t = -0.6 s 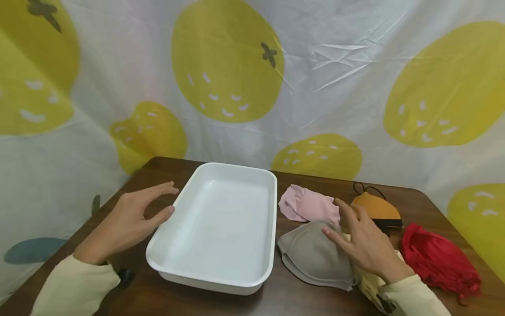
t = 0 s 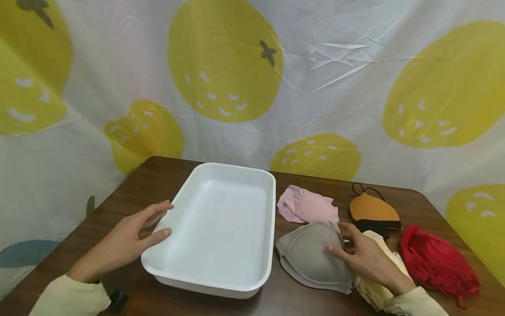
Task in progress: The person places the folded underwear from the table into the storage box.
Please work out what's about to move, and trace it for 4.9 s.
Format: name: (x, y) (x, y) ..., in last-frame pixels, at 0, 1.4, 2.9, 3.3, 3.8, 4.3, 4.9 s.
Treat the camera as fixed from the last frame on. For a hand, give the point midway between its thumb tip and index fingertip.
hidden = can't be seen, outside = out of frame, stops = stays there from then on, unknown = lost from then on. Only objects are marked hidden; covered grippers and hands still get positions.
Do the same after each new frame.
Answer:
gray folded bra: (313, 255) (311, 256) (272, 197) (251, 184) (232, 184) (221, 192) (220, 199)
left hand: (181, 213) (182, 245) (187, 246) (186, 247) (184, 246) (183, 241) (181, 243)
right hand: (329, 230) (312, 228) (279, 176) (261, 165) (242, 168) (233, 177) (232, 184)

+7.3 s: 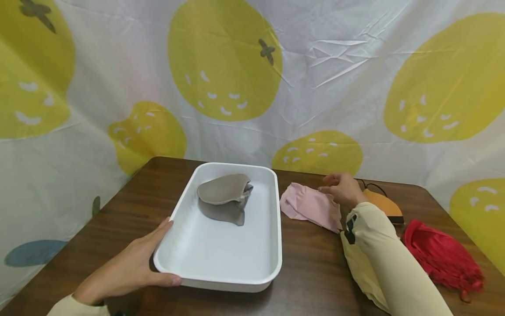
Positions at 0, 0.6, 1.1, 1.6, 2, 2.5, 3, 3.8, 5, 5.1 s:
pink folded bra: (311, 205) (311, 205) (310, 206) (310, 206) (309, 206) (309, 203) (309, 200) (305, 181) (253, 173) (248, 173)
right hand: (319, 183) (318, 192) (316, 198) (316, 199) (318, 201) (319, 197) (316, 196) (311, 175) (263, 168) (259, 168)

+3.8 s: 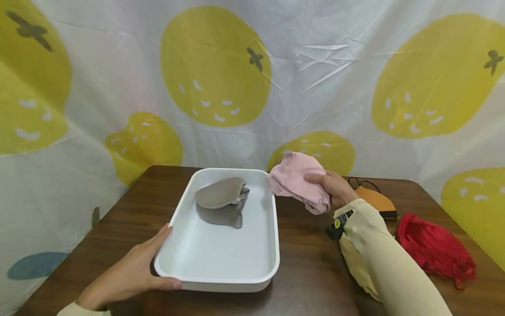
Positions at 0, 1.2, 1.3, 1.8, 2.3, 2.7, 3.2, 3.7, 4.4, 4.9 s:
pink folded bra: (299, 181) (248, 175) (243, 176) (231, 188) (223, 192) stops
right hand: (305, 175) (258, 170) (253, 171) (239, 174) (233, 180) (234, 186) (237, 192) (240, 185) (252, 179) (270, 182)

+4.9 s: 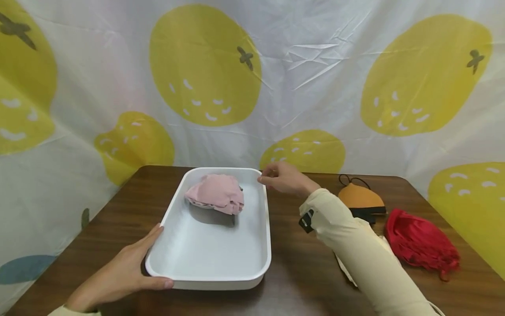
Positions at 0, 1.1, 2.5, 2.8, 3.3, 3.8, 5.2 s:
cream folded bra with straps: (367, 258) (367, 258) (367, 258) (356, 252) (357, 253) (358, 251) (348, 235)
right hand: (262, 180) (317, 224) (364, 236) (362, 237) (363, 236) (362, 233) (354, 230)

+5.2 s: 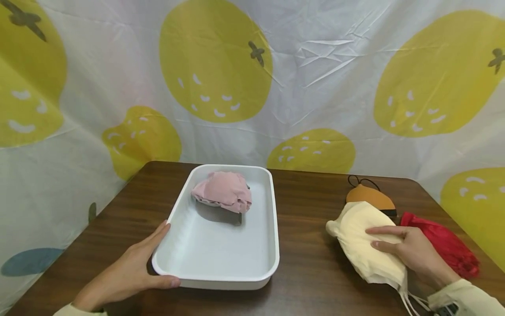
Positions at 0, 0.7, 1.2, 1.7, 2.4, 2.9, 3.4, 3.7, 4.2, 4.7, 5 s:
cream folded bra with straps: (369, 242) (359, 236) (349, 231) (339, 229) (320, 221) (314, 222) (307, 221) (294, 222) (274, 229) (255, 234) (239, 235)
right hand: (364, 233) (353, 224) (346, 219) (336, 217) (320, 208) (312, 210) (306, 210) (295, 211) (277, 216) (257, 223) (244, 225)

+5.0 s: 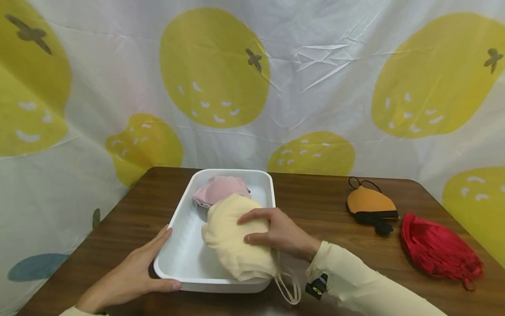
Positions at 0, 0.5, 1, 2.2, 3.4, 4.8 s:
cream folded bra with straps: (239, 238) (223, 238) (217, 243) (214, 251) (218, 253) (218, 253)
right hand: (244, 227) (226, 229) (222, 236) (232, 252) (260, 209) (360, 172)

